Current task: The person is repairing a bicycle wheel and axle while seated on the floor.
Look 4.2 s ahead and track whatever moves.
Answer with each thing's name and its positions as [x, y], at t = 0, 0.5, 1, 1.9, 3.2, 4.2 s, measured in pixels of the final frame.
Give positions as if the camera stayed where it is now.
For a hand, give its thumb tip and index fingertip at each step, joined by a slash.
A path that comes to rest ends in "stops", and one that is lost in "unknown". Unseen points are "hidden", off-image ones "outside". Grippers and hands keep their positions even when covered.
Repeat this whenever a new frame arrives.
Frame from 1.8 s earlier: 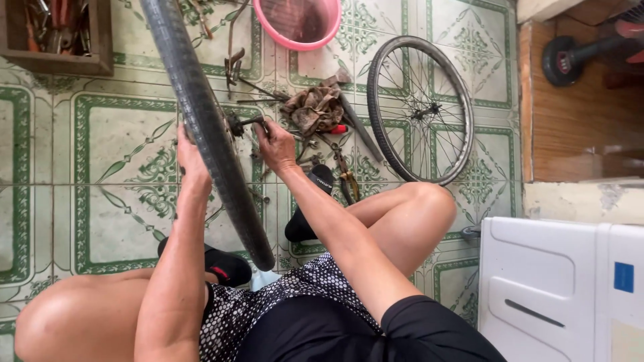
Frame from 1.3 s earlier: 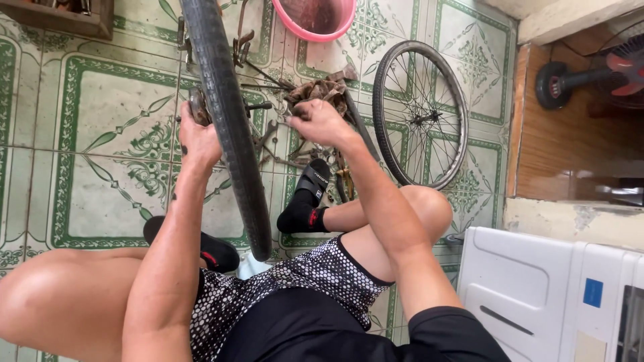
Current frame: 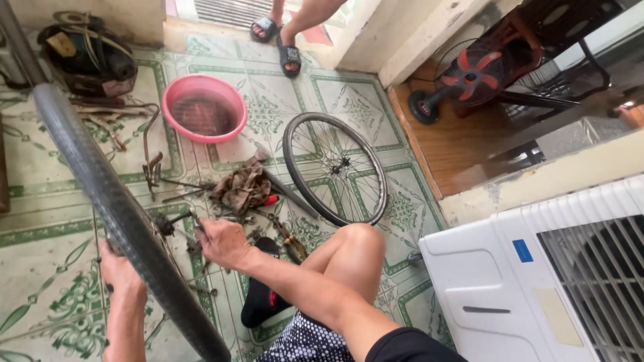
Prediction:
bicycle wheel with sprocket: [136, 236] [134, 239] [127, 245] [136, 242] [129, 248] [154, 237]
small metal wrench: [199, 225] [190, 220] [189, 218] [194, 207] [198, 218] [213, 208]
left hand: [144, 241]/[122, 237] [98, 244]/[114, 235] [114, 250]/[120, 257] [129, 243]/[122, 236] [142, 250]/[135, 256] [147, 246]/[125, 240]
right hand: [197, 231]/[201, 225] [180, 221]/[189, 215] [180, 215]/[179, 205] [204, 209]/[213, 206] [189, 215]/[188, 205] [214, 219]/[219, 211]

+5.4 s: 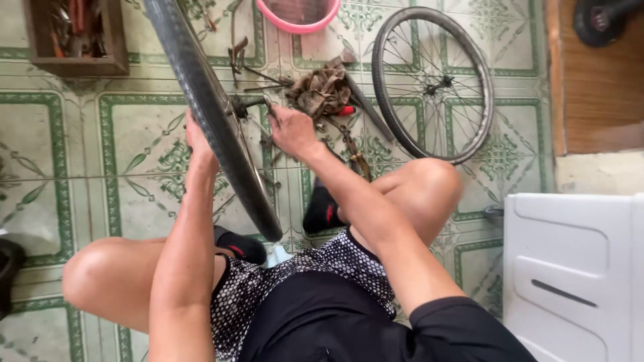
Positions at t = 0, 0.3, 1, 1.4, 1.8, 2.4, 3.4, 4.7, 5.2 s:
bicycle wheel with sprocket: [216, 113] [204, 124] [205, 127] [238, 126] [241, 124] [261, 126] [261, 126] [254, 127] [260, 125]
small metal wrench: [272, 111] [269, 113] [273, 116] [285, 124] [288, 124] [318, 134] [296, 112] [296, 113] [296, 122]
left hand: [210, 104]/[206, 98] [213, 132]/[206, 132] [223, 142]/[218, 141] [245, 131]/[220, 123] [251, 128]/[226, 122] [250, 134]/[230, 121] stops
right hand: [269, 117]/[271, 108] [274, 126]/[279, 127] [284, 131]/[288, 129] [279, 124]/[283, 118] [277, 132]/[284, 130] [312, 144]/[320, 140] [302, 117]/[308, 118] [302, 117]/[309, 114] [293, 130]/[307, 134]

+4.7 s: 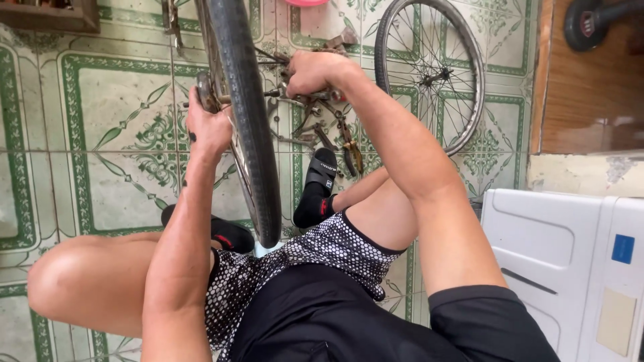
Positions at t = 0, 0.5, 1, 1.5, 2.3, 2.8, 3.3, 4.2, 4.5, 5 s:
bicycle wheel with sprocket: [238, 99] [244, 97] [194, 99] [210, 109] [232, 100] [234, 101] [226, 101] [202, 107] [184, 101] [196, 109]
small metal wrench: [287, 86] [284, 96] [278, 103] [278, 104] [283, 90] [271, 84] [271, 84] [269, 105] [266, 99] [277, 92]
left hand: [232, 101]/[213, 89] [230, 103]/[212, 89] [210, 108]/[205, 110] [220, 114]/[210, 115] [217, 113]/[193, 97] [218, 114]/[193, 93] [216, 111]/[193, 95] [176, 97]/[194, 101] [205, 112]/[202, 112] [188, 101]/[185, 93]
right hand: [294, 92]/[300, 89] [280, 105]/[295, 110] [276, 97]/[276, 84] [270, 98]/[270, 85] [282, 101]/[288, 98] [280, 101]/[287, 96] [276, 97]/[284, 88] [266, 105]/[267, 92] [260, 99]/[264, 88] [276, 101]/[279, 93]

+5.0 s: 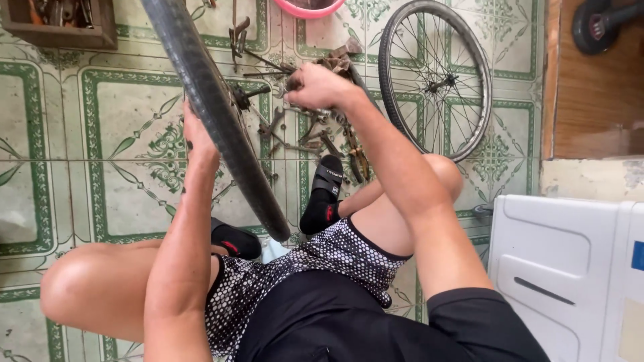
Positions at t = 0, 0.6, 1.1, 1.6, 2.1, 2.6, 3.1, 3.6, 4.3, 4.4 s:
bicycle wheel with sprocket: [215, 107] [218, 108] [221, 108] [214, 100] [213, 99] [235, 98] [252, 95] [265, 89] [264, 88] [260, 100]
small metal wrench: [290, 88] [279, 81] [287, 63] [287, 94] [287, 94] [303, 96] [293, 78] hidden hidden hidden
left hand: [208, 99]/[206, 92] [215, 102]/[213, 95] [218, 111]/[225, 120] [227, 108]/[221, 113] [226, 111]/[222, 111] [232, 105]/[207, 92] [239, 107]/[213, 91] [244, 107]/[221, 92] [242, 105]/[221, 86] [244, 112]/[221, 94]
right hand: [289, 97]/[292, 90] [282, 85]/[292, 83] [284, 86]/[289, 83] [285, 100]/[288, 91] [279, 93]/[282, 82] [301, 104]/[308, 103] [300, 91]/[308, 83] [289, 86]/[291, 78] [291, 110]/[294, 123] [278, 124]/[279, 132]

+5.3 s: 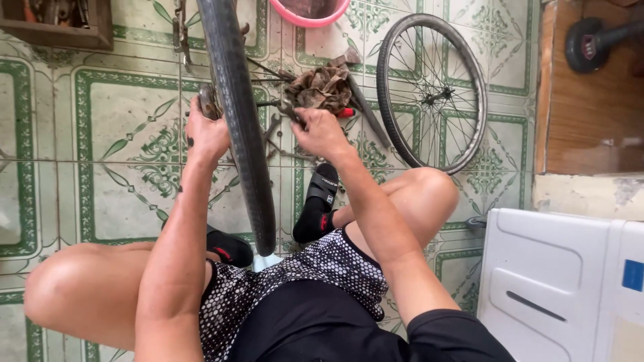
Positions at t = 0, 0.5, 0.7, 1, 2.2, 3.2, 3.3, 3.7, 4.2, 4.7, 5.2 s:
bicycle wheel with sprocket: [233, 106] [214, 107] [217, 108] [208, 107] [207, 113] [240, 103] [232, 103] [211, 113] [204, 112] [213, 115] [233, 111]
small metal wrench: [294, 115] [284, 111] [284, 110] [281, 111] [288, 94] [287, 99] [285, 103] [280, 103] [281, 100] [296, 99] [281, 98]
left hand: [241, 105]/[218, 102] [202, 98]/[209, 89] [214, 105]/[220, 114] [216, 117]/[216, 126] [215, 119]/[215, 127] [232, 109]/[212, 95] [234, 105]/[208, 93] [222, 125]/[215, 130] [221, 123]/[209, 109] [205, 108]/[214, 116] [237, 114]/[213, 107]
right hand: [293, 124]/[297, 111] [285, 120]/[286, 107] [282, 116]/[283, 103] [276, 110]/[276, 95] [287, 104]/[291, 90] [284, 113]/[293, 111] [279, 116]/[285, 105] [269, 103]/[268, 90] [274, 101]/[267, 86] [295, 111]/[300, 114] [284, 108]/[293, 106]

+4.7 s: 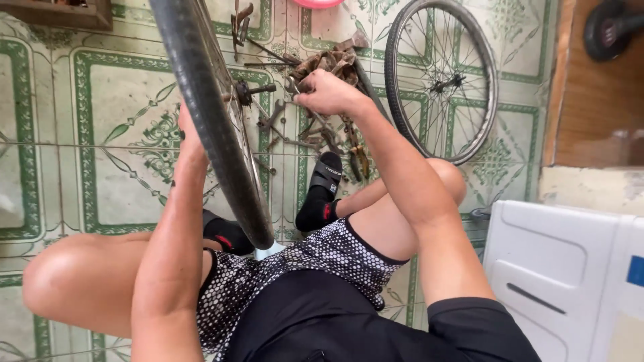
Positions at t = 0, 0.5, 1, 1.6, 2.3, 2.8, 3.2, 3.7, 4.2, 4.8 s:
bicycle wheel with sprocket: [213, 101] [233, 97] [239, 98] [204, 106] [213, 104] [224, 103] [231, 105] [206, 99] [196, 94] [206, 104]
small metal wrench: [299, 87] [284, 85] [291, 102] [279, 97] [296, 93] [289, 90] [290, 98] [287, 107] [282, 97] [297, 93]
left hand: [206, 93]/[215, 101] [237, 100]/[213, 92] [233, 106]/[213, 88] [218, 117]/[210, 114] [217, 106]/[223, 110] [234, 104]/[217, 93] [247, 108]/[221, 93] [220, 117]/[210, 116] [222, 120]/[212, 99] [225, 119]/[213, 105]
right hand: [298, 100]/[303, 103] [286, 96]/[296, 95] [282, 113]/[290, 99] [273, 92]/[271, 78] [297, 105]/[301, 104] [294, 102]/[303, 102] [295, 111]/[299, 112] [279, 110]/[279, 100] [284, 94]/[277, 82] [294, 101]/[295, 88]

